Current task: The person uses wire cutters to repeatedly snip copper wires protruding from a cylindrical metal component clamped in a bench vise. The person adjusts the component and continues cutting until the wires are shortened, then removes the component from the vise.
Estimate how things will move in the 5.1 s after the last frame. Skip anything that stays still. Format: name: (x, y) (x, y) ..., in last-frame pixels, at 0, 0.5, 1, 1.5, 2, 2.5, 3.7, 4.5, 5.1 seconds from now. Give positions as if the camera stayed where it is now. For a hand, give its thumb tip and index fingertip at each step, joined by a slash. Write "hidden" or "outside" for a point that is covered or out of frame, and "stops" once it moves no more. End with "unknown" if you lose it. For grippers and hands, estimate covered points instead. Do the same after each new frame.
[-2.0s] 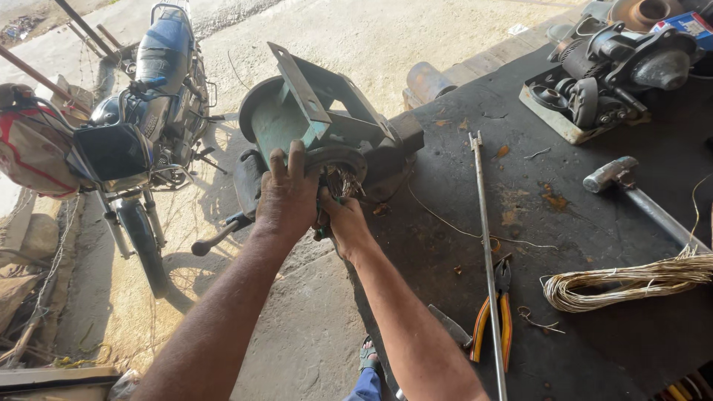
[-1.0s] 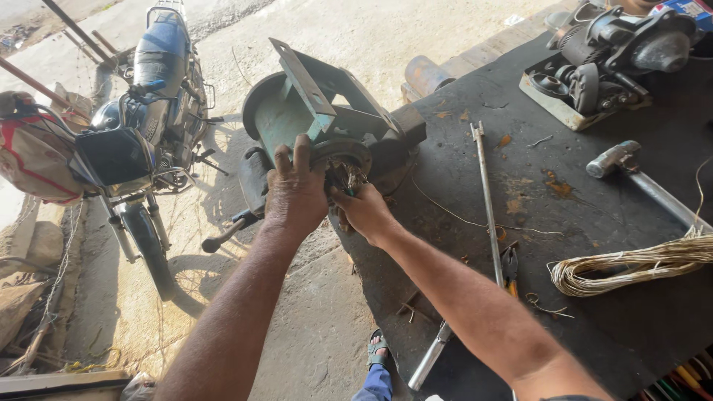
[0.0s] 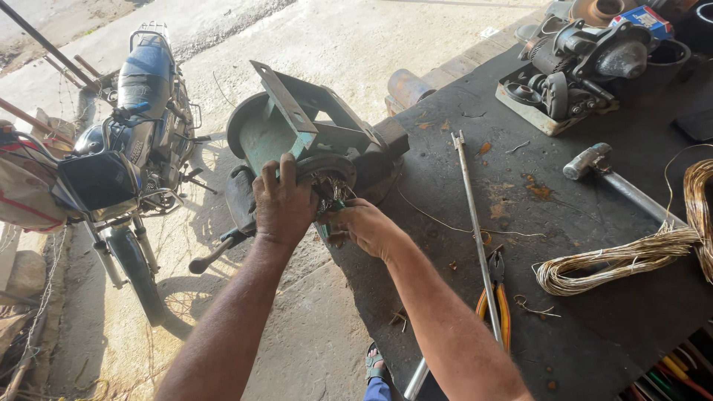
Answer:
green-handled wire cutters: (328, 214) (323, 216) (323, 214) (328, 213) (322, 216) (321, 215) (433, 235) (429, 266) (429, 266)
left hand: (312, 193)/(303, 184) (310, 193)/(307, 178) (312, 190)/(308, 177) (316, 197)/(305, 181) (313, 195)/(309, 182) (312, 193)/(308, 180) (317, 194)/(312, 188) (368, 222)/(324, 195) (372, 217)/(334, 184)
right hand: (322, 215)/(320, 216) (321, 201)/(318, 205) (324, 194)/(319, 205) (317, 199)/(313, 216) (321, 195)/(314, 213) (319, 193)/(314, 209) (414, 246)/(434, 243) (321, 168)/(330, 120) (320, 172)/(326, 125)

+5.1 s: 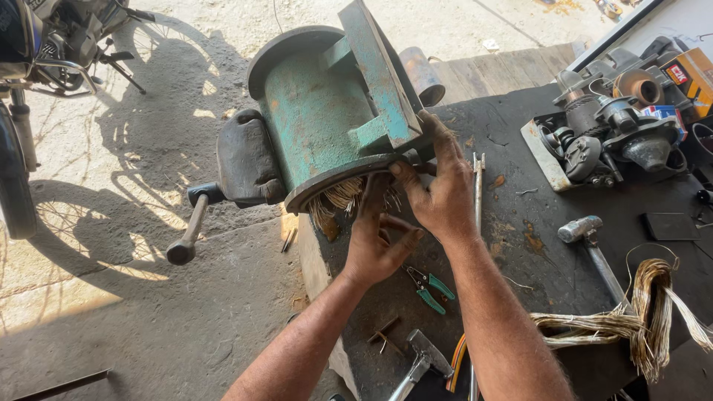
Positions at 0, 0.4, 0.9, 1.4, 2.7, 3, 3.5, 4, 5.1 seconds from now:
left hand: (420, 231)/(380, 173) (412, 238)/(391, 178) outside/(189, 390) (148, 381)/(140, 368) (222, 123)/(235, 127) (267, 105)/(281, 110) (282, 123)/(308, 126) (280, 128)/(299, 131) (297, 144)/(304, 165)
right hand: (392, 164)/(425, 112) (391, 170)/(425, 118) (448, 293)/(465, 272) (426, 322)/(434, 322) (351, 121)/(388, 132) (366, 116)/(400, 142) (352, 56)/(395, 85) (334, 49)/(355, 47) (336, 127)/(338, 127)

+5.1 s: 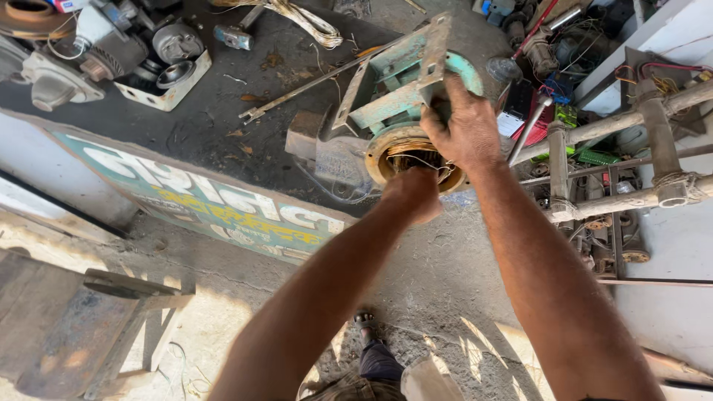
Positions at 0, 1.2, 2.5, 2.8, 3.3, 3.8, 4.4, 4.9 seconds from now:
left hand: (428, 206)/(430, 185) (455, 185)/(433, 167) (405, 252)/(387, 234) (450, 219)/(403, 202) (456, 212)/(397, 195) (455, 220)/(386, 199) (436, 286)/(391, 283) (477, 244)/(463, 249)
right hand: (430, 102)/(441, 78) (442, 106)/(450, 113) (560, 135)/(552, 123) (526, 88)/(521, 67) (407, 35)/(402, 71) (419, 45)/(410, 81) outside (666, 50)/(656, 60)

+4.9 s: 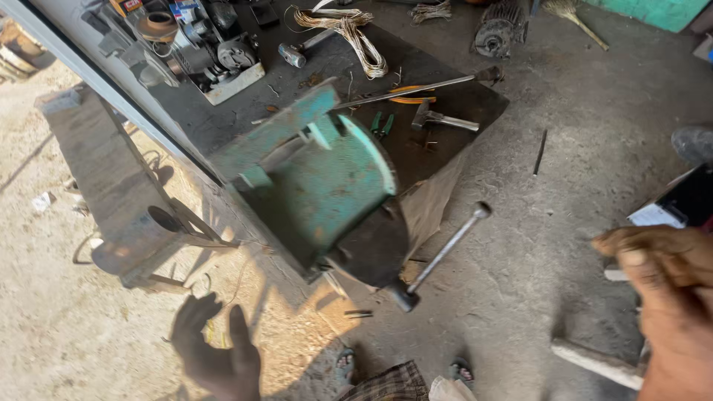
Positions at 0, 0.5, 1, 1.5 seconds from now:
long metal rod with forked tip: (384, 96) (384, 96) (384, 96) (391, 73)
left hand: (234, 311)/(217, 308) (218, 261)/(234, 260) (264, 281)/(240, 277) (206, 297)/(230, 281)
right hand: (630, 251)/(621, 255) (540, 249)/(535, 243) (486, 170)/(484, 170) (408, 101)/(405, 87)

